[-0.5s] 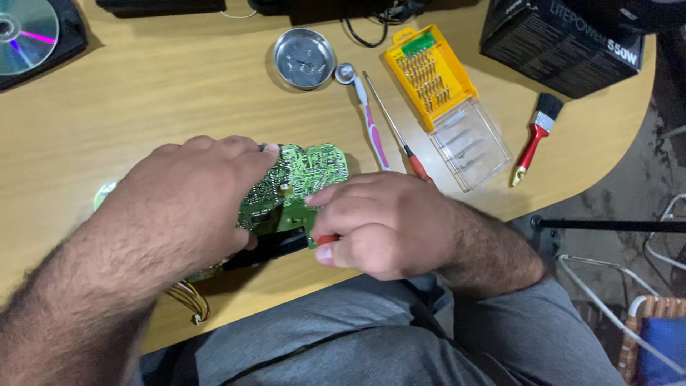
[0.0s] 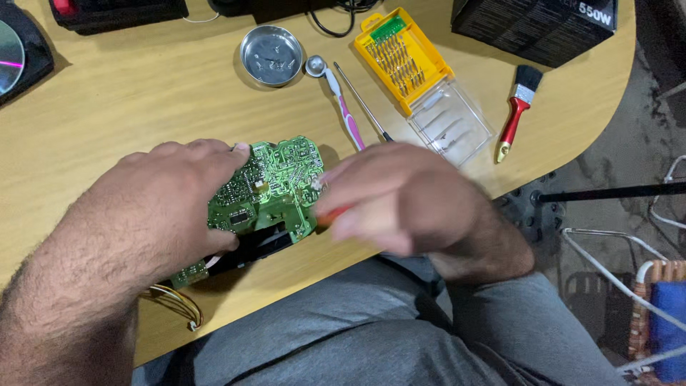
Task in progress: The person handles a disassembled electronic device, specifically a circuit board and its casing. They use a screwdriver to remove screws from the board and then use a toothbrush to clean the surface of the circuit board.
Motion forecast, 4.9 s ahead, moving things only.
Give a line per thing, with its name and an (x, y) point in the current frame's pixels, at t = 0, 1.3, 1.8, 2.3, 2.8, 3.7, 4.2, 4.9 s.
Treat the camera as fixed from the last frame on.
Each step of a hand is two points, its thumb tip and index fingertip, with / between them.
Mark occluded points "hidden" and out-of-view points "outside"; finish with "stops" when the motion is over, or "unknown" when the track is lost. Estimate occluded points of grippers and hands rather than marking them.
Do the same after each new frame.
orange and red screwdriver: (334, 216) (493, 122) (227, 158) (207, 132) (211, 151) (205, 168) (193, 171) (169, 175)
green circuit board on black casing: (241, 209) (235, 221) (186, 241) stops
left hand: (232, 250)/(241, 147) (261, 241)/(276, 142) (199, 202)/(199, 132) (210, 152)/(214, 149) (176, 129)/(165, 91) (180, 146)/(159, 114) (190, 151)/(172, 127) (172, 156)/(168, 160)
right hand: (345, 238)/(327, 230) (503, 126)/(576, 99) unknown

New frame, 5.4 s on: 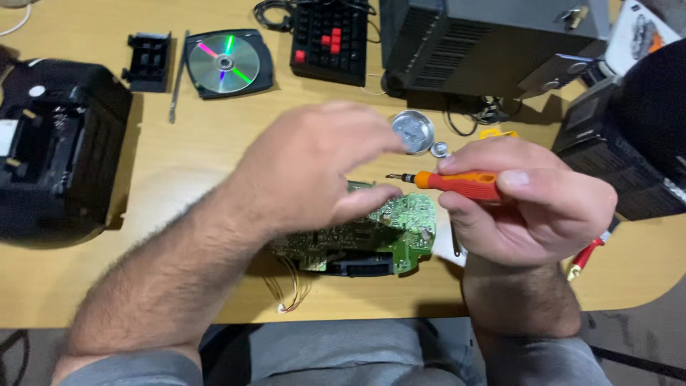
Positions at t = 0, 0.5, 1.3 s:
orange and red screwdriver: (454, 183) (398, 186) (348, 223)
green circuit board on black casing: (352, 234) (336, 224) (330, 252)
left hand: (403, 192)/(409, 147) (281, 172)/(295, 172) (293, 226)/(302, 223)
right hand: (441, 197)/(507, 175) (389, 202)/(423, 175) (341, 240)/(361, 216)

